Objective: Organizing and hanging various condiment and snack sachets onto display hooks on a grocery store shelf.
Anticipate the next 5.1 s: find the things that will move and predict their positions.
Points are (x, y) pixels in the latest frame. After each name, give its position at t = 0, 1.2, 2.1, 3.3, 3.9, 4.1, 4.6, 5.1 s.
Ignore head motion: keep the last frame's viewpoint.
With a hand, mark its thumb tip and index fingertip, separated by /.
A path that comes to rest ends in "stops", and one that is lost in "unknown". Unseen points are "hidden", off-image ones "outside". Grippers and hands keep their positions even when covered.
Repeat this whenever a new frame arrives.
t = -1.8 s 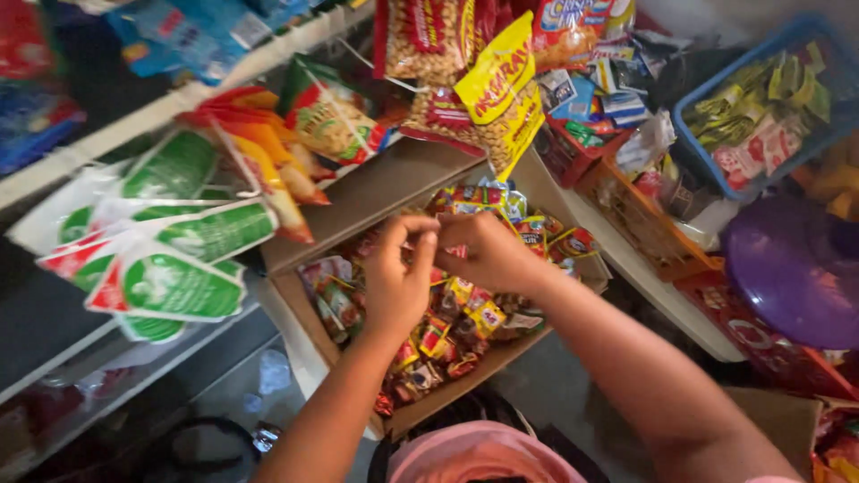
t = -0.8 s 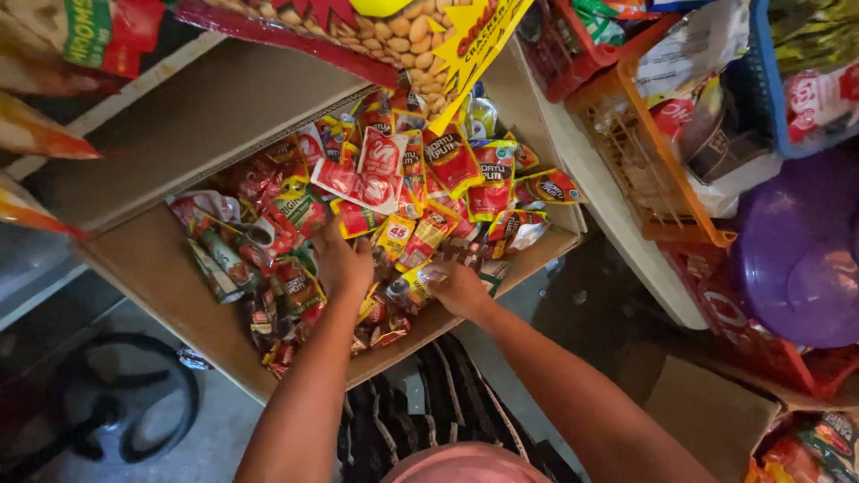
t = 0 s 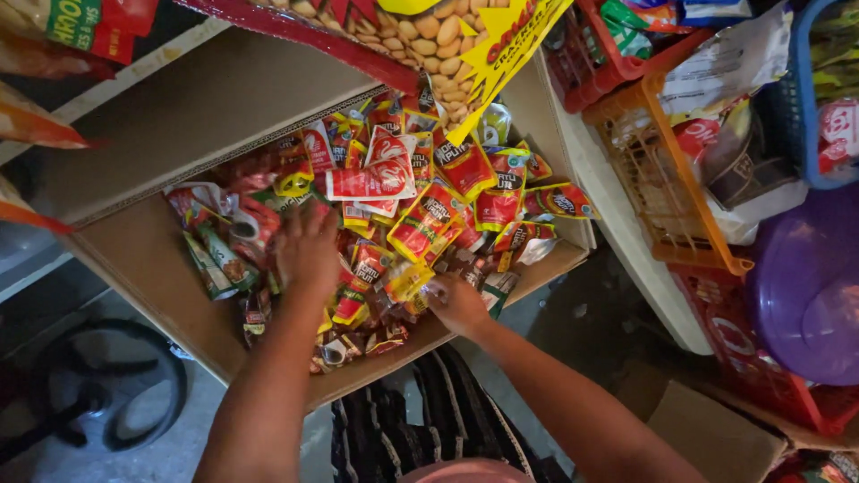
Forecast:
green Del Monte tomato sauce pouch: (283, 205) (283, 205) (247, 204) (401, 221) (417, 214) (414, 191) (430, 204) (420, 168)
green pineapple tidbits pouch: (225, 258) (225, 258) (225, 258) hidden (324, 244) (346, 206) (376, 180) (376, 180)
green pineapple tidbits pouch: (208, 268) hidden hidden hidden hidden (267, 246) (276, 239) (276, 239)
left hand: (330, 245)/(332, 210) (366, 223)/(336, 199) (292, 220)/(239, 174) (250, 252)/(174, 249) (326, 256)/(289, 230) (326, 221)/(318, 201) (283, 268)/(246, 267) (271, 260)/(270, 258)
right hand: (428, 298)/(427, 288) (410, 310)/(409, 300) (396, 282)/(392, 275) (419, 238)/(419, 235) (437, 220)/(435, 221) (432, 214)/(427, 200) (460, 213)/(457, 199) (453, 302)/(462, 255)

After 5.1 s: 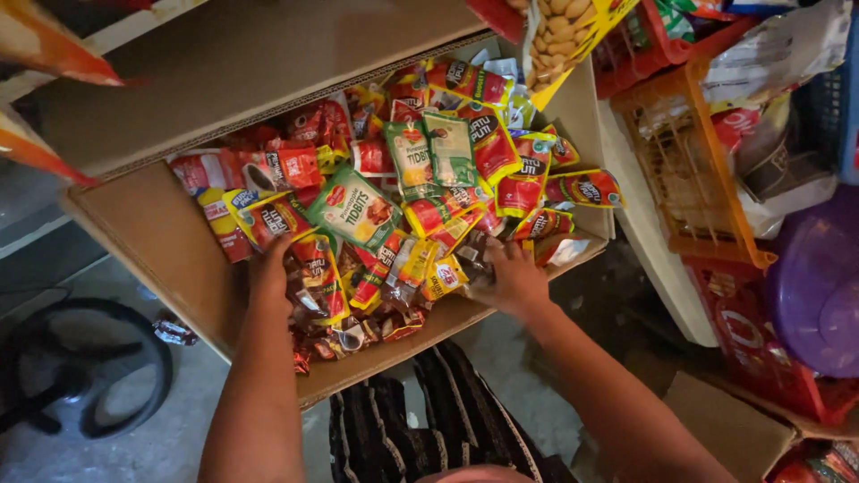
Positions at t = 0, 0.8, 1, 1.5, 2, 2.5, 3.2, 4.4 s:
green and white vinegar pouch with red corner: (317, 237) (317, 237) (317, 237) (337, 226) (378, 267) (291, 433) outside outside
yellow UFC ketchup pouch: hidden (400, 252) (439, 248) (495, 217) (502, 231) stops
left hand: (286, 235)/(281, 233) (421, 282)/(411, 264) (433, 290)/(423, 270) (350, 232)/(300, 193) (365, 273)/(361, 258) outside/(219, 424) unknown
right hand: (476, 288)/(488, 240) (450, 237)/(420, 240) (444, 244)/(438, 239) (498, 209)/(498, 204) (429, 270)/(434, 232) (355, 310)/(345, 303) unknown

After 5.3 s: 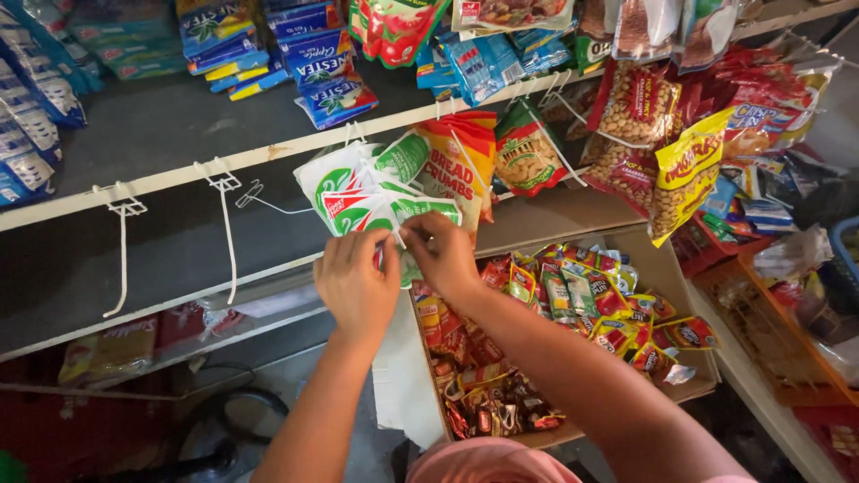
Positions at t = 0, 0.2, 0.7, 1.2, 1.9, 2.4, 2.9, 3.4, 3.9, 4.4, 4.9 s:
green and white vinegar pouch with red corner: (403, 241) (394, 225) (390, 222) (387, 259) (387, 259) (387, 259) (387, 259) (387, 259) hidden hidden hidden
yellow UFC ketchup pouch: (615, 337) (615, 337) (615, 337) (615, 337) (615, 337) (615, 337) (615, 337) (615, 337) (615, 337) (581, 332) (524, 309)
green pineapple tidbits pouch: (532, 314) (532, 314) (532, 314) (532, 314) (532, 314) (548, 312) (561, 325) (559, 307) (562, 278) stops
left hand: (391, 239)/(385, 236) (386, 228)/(382, 224) (381, 207)/(378, 200) (417, 266)/(420, 267) (516, 352)/(505, 338) (551, 332)/(541, 329) (565, 362)/(554, 347) (456, 313)/(457, 317) (574, 418)/(574, 371) (495, 366)/(508, 356) (508, 360)/(505, 362)
right hand: (403, 234)/(406, 228) (397, 205)/(401, 201) (391, 189)/(396, 184) (484, 262)/(485, 253) (561, 349)/(558, 334) (555, 363)/(552, 341) (564, 353)/(560, 354) (562, 336)/(553, 337) (604, 345)/(628, 326) (567, 335)/(579, 331) (575, 345)/(563, 342)

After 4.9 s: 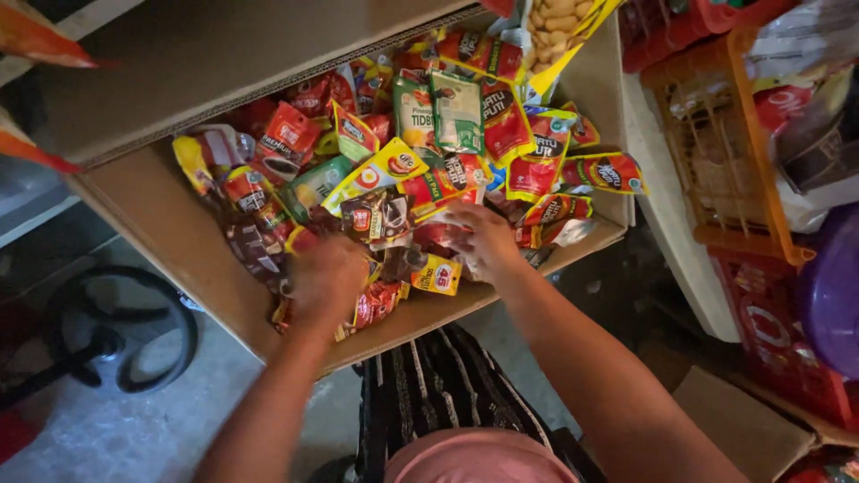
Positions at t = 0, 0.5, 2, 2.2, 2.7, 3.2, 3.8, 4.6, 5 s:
green and white vinegar pouch: hidden hidden (567, 201) (567, 201) (567, 201) (567, 201) (556, 202) (326, 364) hidden
left hand: (348, 263)/(347, 262) (400, 231)/(386, 186) (483, 160)/(489, 144) (527, 186)/(537, 169) (440, 197)/(425, 192) (422, 201)/(416, 187) (434, 223)/(434, 194) (334, 241)/(349, 204) outside
right hand: (465, 212)/(453, 204) (431, 207)/(440, 175) (434, 224)/(446, 199) (426, 271)/(431, 224) (524, 181)/(589, 150) (454, 189)/(504, 160) (537, 212)/(542, 206) (415, 314)/(408, 312) outside

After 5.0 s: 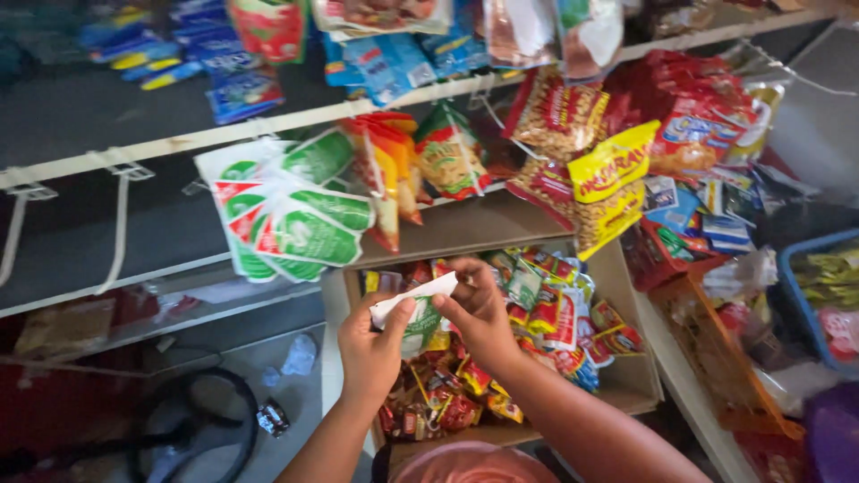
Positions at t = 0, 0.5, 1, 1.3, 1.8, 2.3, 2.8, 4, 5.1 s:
green and white vinegar pouch: (417, 314) (322, 305) (314, 297) (304, 284) (297, 267) (309, 238) (308, 236) (299, 247) (299, 247)
left hand: (408, 303)/(406, 305) (302, 296)/(303, 288) (298, 275)/(298, 270) (295, 255)/(291, 253) (276, 240)/(278, 236) (270, 200)/(267, 197) (268, 202)/(260, 196) (405, 315)/(407, 306) (439, 344)/(442, 338)
right hand: (439, 298)/(449, 274) (353, 272)/(346, 272) (342, 263)/(348, 248) (312, 257)/(318, 247) (304, 236)/(311, 227) (296, 190)/(307, 186) (299, 190)/(320, 178) (471, 319)/(469, 302) (475, 392)/(467, 368)

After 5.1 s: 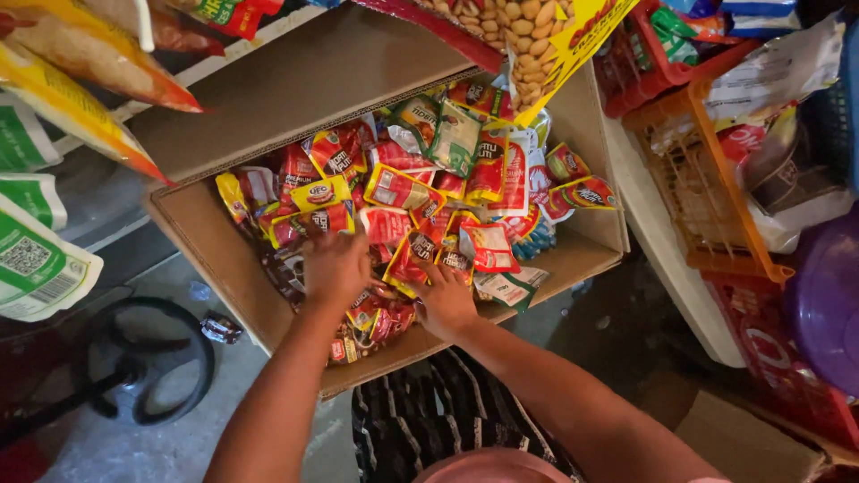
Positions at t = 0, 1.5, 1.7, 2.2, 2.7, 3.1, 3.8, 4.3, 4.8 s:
yellow UFC ketchup pouch: (315, 196) (313, 239) (312, 239) outside hidden hidden hidden hidden hidden
left hand: (361, 255)/(366, 245) (311, 250)/(303, 248) (309, 268)/(309, 271) unknown
right hand: (419, 306)/(404, 279) (398, 316)/(390, 285) (333, 348)/(329, 297) outside/(14, 435) unknown

